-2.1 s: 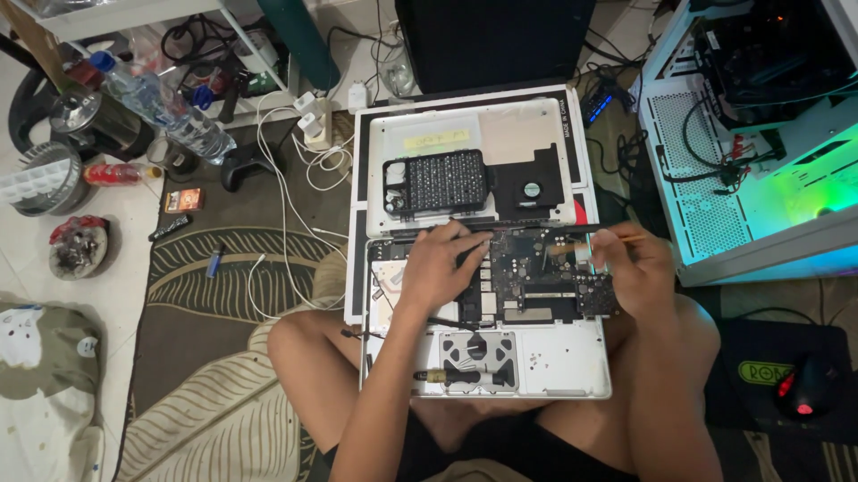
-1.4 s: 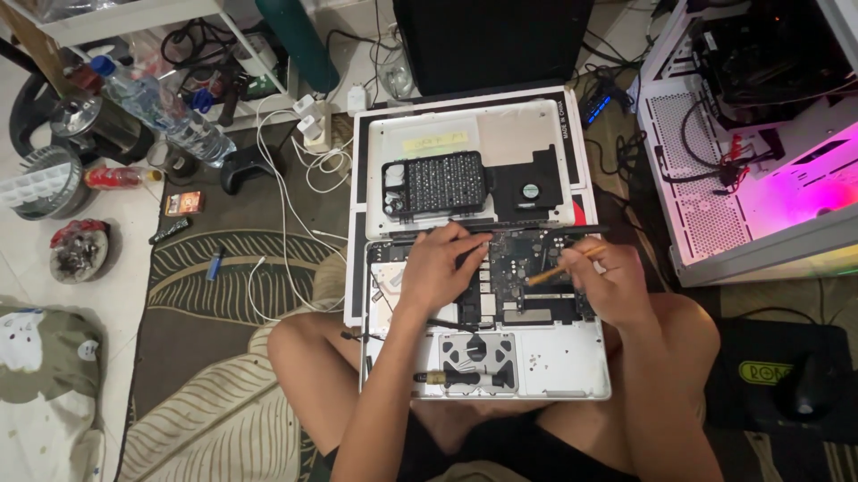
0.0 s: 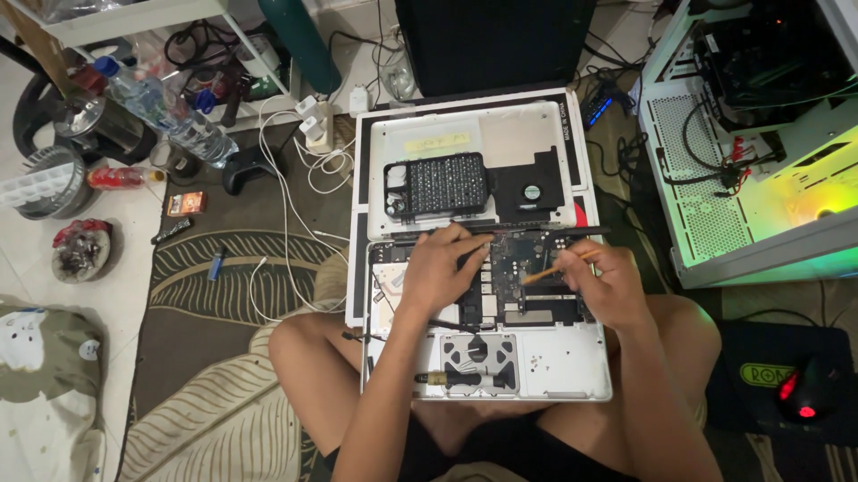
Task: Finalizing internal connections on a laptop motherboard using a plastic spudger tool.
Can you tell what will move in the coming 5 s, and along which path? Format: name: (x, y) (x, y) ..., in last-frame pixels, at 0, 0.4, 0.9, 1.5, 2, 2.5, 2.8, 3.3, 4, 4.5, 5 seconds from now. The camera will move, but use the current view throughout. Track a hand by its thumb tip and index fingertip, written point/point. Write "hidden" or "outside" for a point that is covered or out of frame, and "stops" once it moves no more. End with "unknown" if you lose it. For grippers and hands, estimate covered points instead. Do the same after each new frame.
small orange-handled brush: (560, 268) (557, 256) (560, 252) (565, 261) (564, 262) (565, 259) (567, 264) (572, 257) (572, 249) (564, 256) (563, 253)
right hand: (563, 254)/(567, 286) (562, 250)/(560, 274) (564, 246)/(561, 268) (569, 246)/(574, 283) (567, 247)/(564, 276) (572, 248)/(569, 273) (572, 249)/(568, 273) (578, 243)/(573, 265) (578, 240)/(570, 254) (571, 247)/(566, 266) (565, 244)/(561, 267)

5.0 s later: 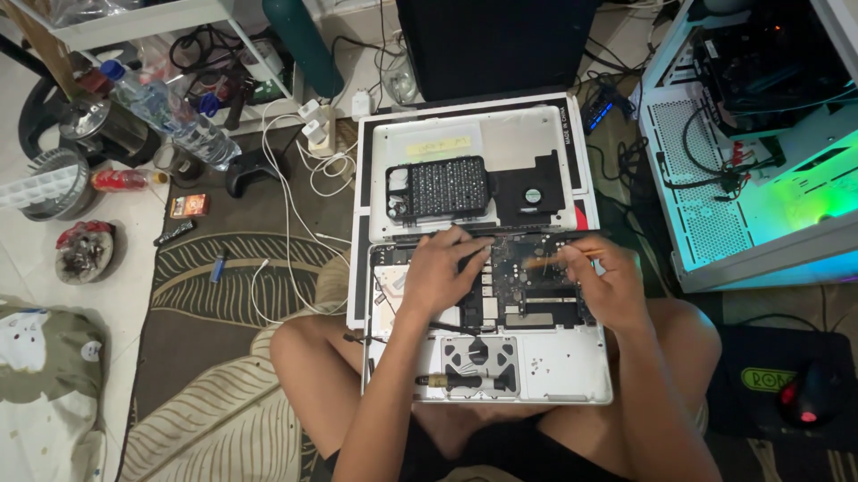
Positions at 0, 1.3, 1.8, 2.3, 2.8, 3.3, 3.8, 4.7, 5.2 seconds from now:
small orange-handled brush: (563, 258) (590, 256) (599, 257) (592, 268) (564, 258) (556, 254) (539, 258) (527, 296) (529, 291)
right hand: (565, 249)/(562, 272) (596, 237)/(588, 257) (612, 232)/(601, 253) (593, 248)/(591, 272) (567, 253)/(564, 270) (558, 254)/(552, 259) (541, 260)/(535, 266) (528, 288)/(535, 312) (530, 284)/(541, 312)

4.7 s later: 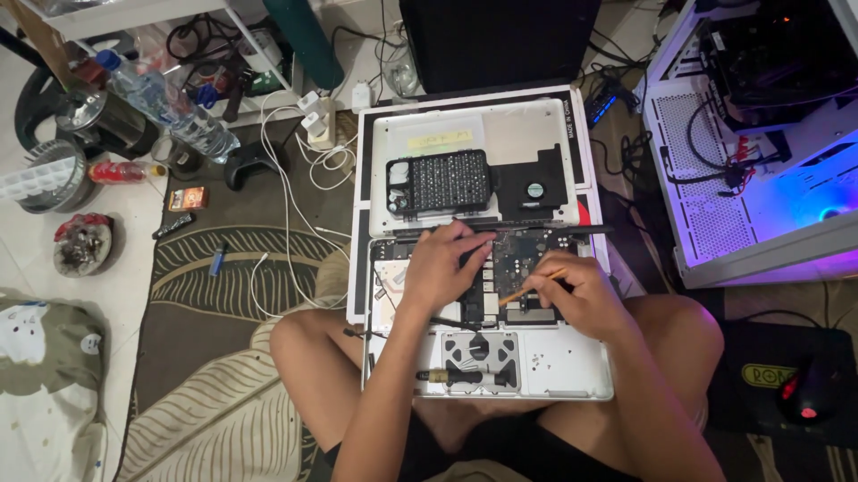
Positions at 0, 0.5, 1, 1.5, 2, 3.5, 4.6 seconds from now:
small orange-handled brush: (530, 288) (532, 283) (542, 288) (567, 273) (580, 267) (605, 271) (615, 264)
right hand: (531, 280)/(538, 304) (533, 276)/(544, 304) (540, 273)/(547, 297) (565, 256)/(569, 281) (582, 249)/(578, 274) (602, 250)/(600, 277) (620, 237)/(616, 276)

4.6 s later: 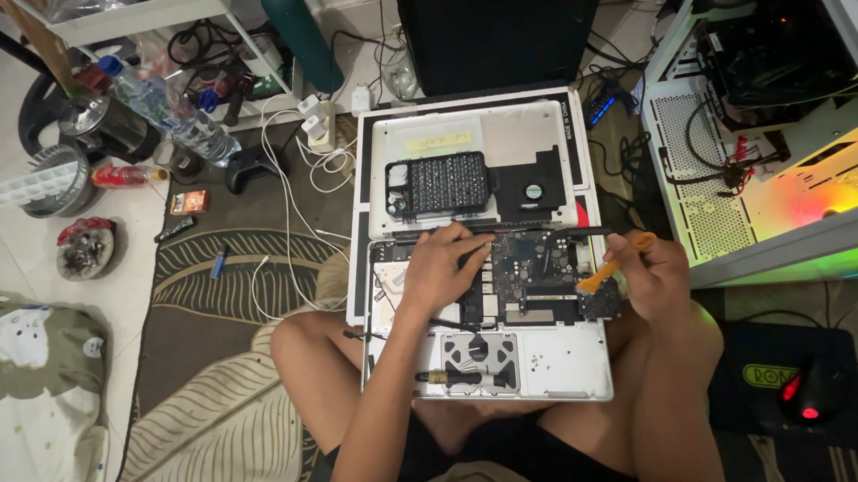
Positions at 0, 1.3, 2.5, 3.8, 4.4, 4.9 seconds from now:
small orange-handled brush: (614, 264) (581, 261) (559, 254) (550, 251) (554, 244) (571, 251)
right hand: (619, 236)/(615, 275) (581, 254)/(578, 262) (560, 262)/(557, 269) (549, 258)/(545, 260) (550, 252)/(545, 251) (569, 247)/(565, 254)

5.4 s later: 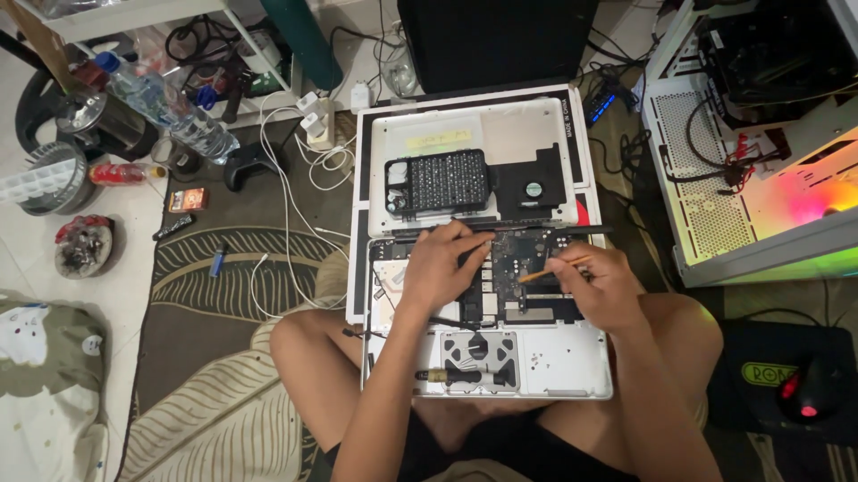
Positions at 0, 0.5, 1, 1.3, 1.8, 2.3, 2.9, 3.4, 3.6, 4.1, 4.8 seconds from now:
small orange-handled brush: (555, 269) (564, 239) (529, 271) (530, 279) (532, 291) (533, 287) (553, 277) (573, 270) (585, 272) stops
right hand: (549, 259)/(551, 279) (560, 240)/(552, 242) (528, 277)/(518, 278) (529, 277)/(523, 286) (533, 285)/(533, 306) (534, 283)/(540, 305) (551, 268)/(562, 297) (570, 256)/(576, 283) (581, 254)/(581, 281) (583, 256)/(589, 286) (582, 256)/(590, 288)

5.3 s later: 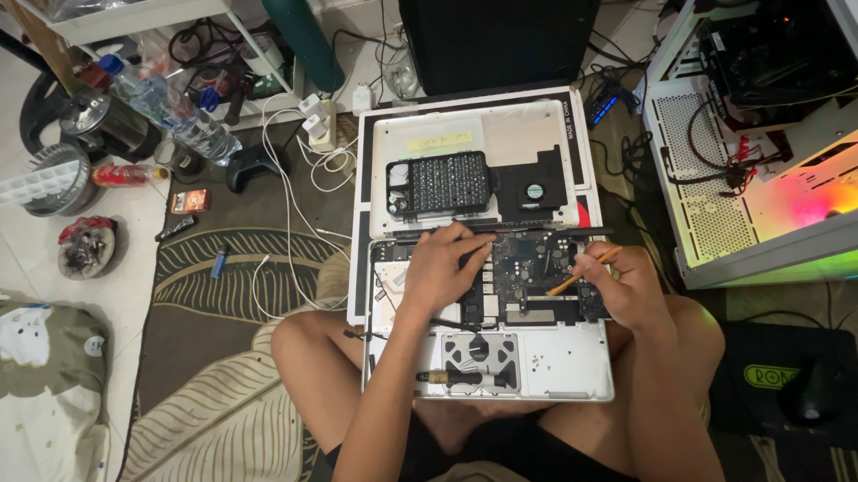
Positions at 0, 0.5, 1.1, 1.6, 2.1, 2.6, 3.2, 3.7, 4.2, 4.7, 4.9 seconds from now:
small orange-handled brush: (583, 272) (582, 263) (586, 262) (601, 245) (610, 262) (614, 263) (626, 265) (636, 273) (633, 271) (649, 262) (637, 269)
right hand: (577, 256)/(587, 286) (582, 255)/(579, 282) (587, 242)/(583, 267) (601, 235)/(593, 255) (612, 240)/(606, 272) (613, 242)/(609, 274) (630, 237)/(622, 270) (635, 252)/(629, 268) (630, 249)/(626, 269) (653, 238)/(644, 253) (636, 247)/(630, 263)

